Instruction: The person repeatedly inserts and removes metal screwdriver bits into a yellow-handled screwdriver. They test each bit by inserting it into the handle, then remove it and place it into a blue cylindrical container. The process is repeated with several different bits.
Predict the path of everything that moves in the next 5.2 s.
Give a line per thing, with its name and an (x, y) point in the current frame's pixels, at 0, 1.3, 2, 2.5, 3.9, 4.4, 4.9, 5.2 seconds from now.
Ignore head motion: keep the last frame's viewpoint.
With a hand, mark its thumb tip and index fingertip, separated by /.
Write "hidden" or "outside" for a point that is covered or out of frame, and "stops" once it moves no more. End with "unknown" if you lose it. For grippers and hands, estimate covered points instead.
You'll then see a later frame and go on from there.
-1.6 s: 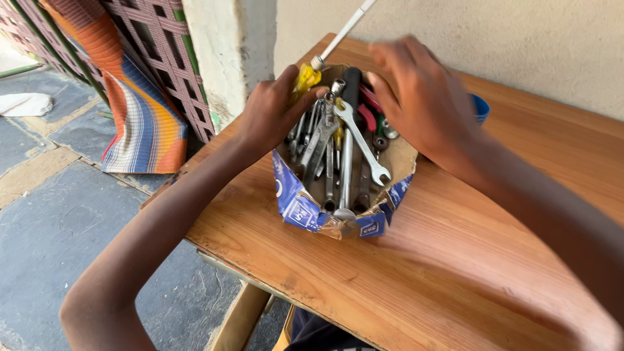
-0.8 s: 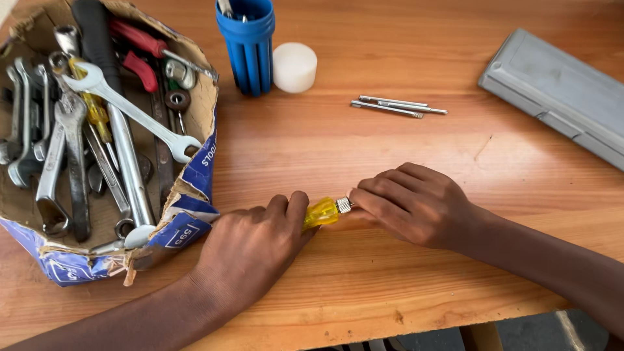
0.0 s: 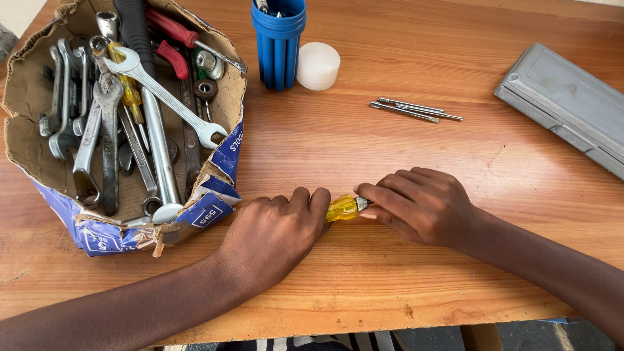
yellow screwdriver handle: (337, 209) (335, 209) (336, 209) (331, 204) (345, 203) (338, 192) (344, 229) (354, 235)
metal screwdriver bit: hidden (367, 202) (369, 198) (370, 195) (408, 177) (389, 186) (457, 216) (468, 207)
left hand: (319, 221)/(304, 210) (311, 217)/(302, 208) (316, 217)/(304, 209) (325, 222)/(306, 202) (347, 217)/(318, 213) (334, 196)/(314, 181) (348, 244)/(321, 228) (362, 255)/(332, 244)
right hand: (365, 215)/(362, 189) (364, 214)/(365, 195) (367, 214)/(372, 195) (377, 193)/(377, 186) (409, 169)/(425, 161) (384, 186)/(385, 170) (412, 205)/(424, 196) (429, 199)/(440, 195)

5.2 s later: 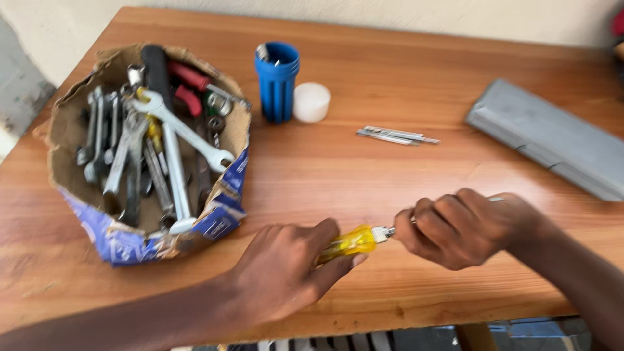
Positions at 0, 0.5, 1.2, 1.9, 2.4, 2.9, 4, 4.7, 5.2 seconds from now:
yellow screwdriver handle: (346, 245) (337, 275) (132, 187) (250, 210) (296, 251) (298, 258) (298, 256) (318, 177) (325, 197)
metal screwdriver bit: (444, 215) (459, 223) (403, 195) (393, 182) (332, 15) (304, 45) hidden hidden hidden
metal screwdriver bit: (387, 138) (387, 138) (387, 138) (387, 138) (387, 138) (387, 138) (387, 138) (389, 144) (380, 160)
left hand: (354, 262)/(327, 253) (333, 286)/(310, 270) (134, 209)/(117, 177) (225, 237)/(237, 202) (248, 272)/(284, 229) (257, 277)/(283, 232) (259, 272)/(273, 232) (305, 204)/(309, 176) (299, 214)/(316, 188)
right hand: (410, 210)/(420, 206) (408, 229)/(424, 212) (430, 188)/(419, 181) (427, 172)/(394, 162) (343, 19)/(340, 10) (314, 37)/(301, 32) unknown

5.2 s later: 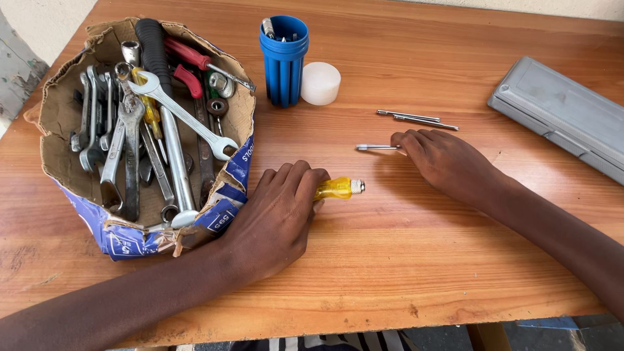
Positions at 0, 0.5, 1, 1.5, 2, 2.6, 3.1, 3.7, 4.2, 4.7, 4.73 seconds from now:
yellow screwdriver handle: (331, 189) (325, 192) (325, 189) (326, 191) (327, 197) (330, 216) (331, 213) (333, 215) (341, 213) stops
metal screwdriver bit: (391, 147) (401, 177) (388, 185) (384, 184) (381, 196) (373, 214) (363, 212) (362, 216) (366, 213) hidden hidden
left hand: (303, 207)/(322, 179) (329, 207)/(316, 193) (326, 204)/(317, 183) (321, 205)/(320, 182) (315, 209)/(313, 188) (306, 221)/(308, 212) (312, 223)/(311, 212) (312, 219)/(314, 207) (323, 218)/(324, 205) stops
right hand: (414, 157)/(401, 141) (415, 177)/(404, 167) (411, 190)/(393, 177) (418, 178)/(394, 173) (407, 192)/(387, 183) (403, 202)/(386, 195) (385, 209)/(376, 197) (386, 209)/(368, 200) (360, 223)/(362, 200) (366, 219)/(362, 197) (365, 220)/(361, 197)

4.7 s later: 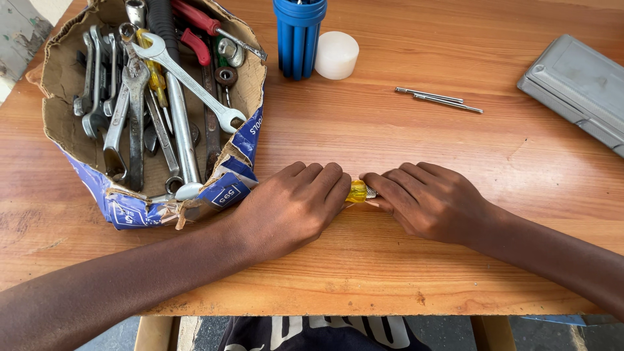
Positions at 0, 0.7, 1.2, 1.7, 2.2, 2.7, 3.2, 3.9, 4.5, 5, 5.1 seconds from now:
yellow screwdriver handle: (355, 191) (349, 191) (346, 190) (345, 191) (347, 195) (348, 197) (353, 199) (354, 205) (355, 200) (355, 213) (356, 214)
left hand: (330, 200)/(336, 179) (344, 211)/(333, 189) (344, 210)/(332, 191) (342, 211)/(332, 192) (342, 215)/(335, 193) (342, 218)/(335, 195) (343, 213)/(335, 192) (349, 224)/(332, 214) (344, 214)/(332, 201) (353, 232)/(337, 219) (355, 231)/(336, 222)
right hand: (375, 201)/(373, 177) (374, 210)/(380, 186) (374, 211)/(377, 183) (377, 207)/(374, 182) (374, 215)/(371, 179) (374, 209)/(377, 186) (373, 211)/(375, 185) (384, 200)/(376, 191) (385, 205)/(375, 183) (384, 201)/(384, 188) (383, 198)/(384, 188)

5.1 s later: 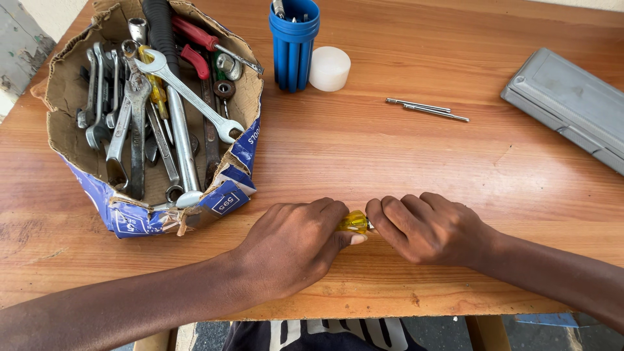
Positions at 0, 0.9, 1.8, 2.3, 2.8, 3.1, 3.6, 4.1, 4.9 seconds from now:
yellow screwdriver handle: (353, 222) (341, 188) (355, 209) (353, 208) stops
metal screwdriver bit: hidden (373, 186) (378, 208) (420, 193) (400, 201) (389, 205) stops
left hand: (352, 239)/(333, 230) (314, 195)/(315, 182) (324, 201)/(322, 193) (356, 226)/(337, 218) (323, 218)/(324, 213) (325, 218)/(323, 217) (335, 224)/(326, 217) (337, 226)/(326, 212) (340, 231)/(326, 214)
right hand: (379, 207)/(380, 196) (386, 193)/(379, 179) (367, 213)/(374, 189) (375, 207)/(376, 188) (377, 217)/(363, 198) (372, 223)/(370, 200) (373, 228)/(368, 203) (371, 236)/(367, 196) (369, 236)/(368, 197)

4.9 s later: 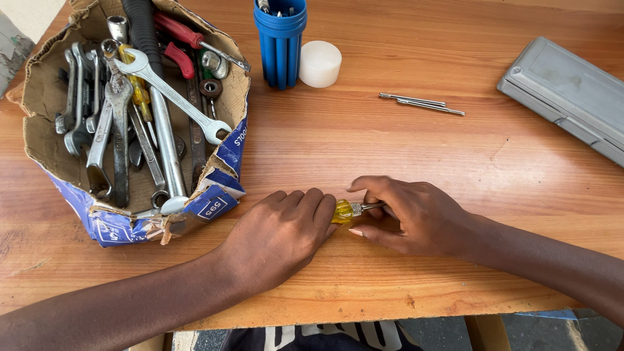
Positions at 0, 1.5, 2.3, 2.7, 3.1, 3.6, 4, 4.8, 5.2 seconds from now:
yellow screwdriver handle: (340, 212) (331, 205) (330, 190) (339, 206) (339, 206) (338, 207) (337, 207) (336, 204) (334, 202)
metal screwdriver bit: (374, 206) (368, 198) (475, 77) outside outside outside outside hidden hidden
left hand: (331, 233)/(316, 215) (328, 227)/(311, 212) (334, 214)/(314, 204) (335, 225)/(316, 213) (330, 223)/(314, 215) (329, 225)/(312, 216) (330, 227)/(311, 215) (327, 226)/(310, 213) (331, 219)/(310, 212)
right hand: (360, 237)/(357, 197) (369, 204)/(374, 195) (465, 125)/(464, 119) outside unknown

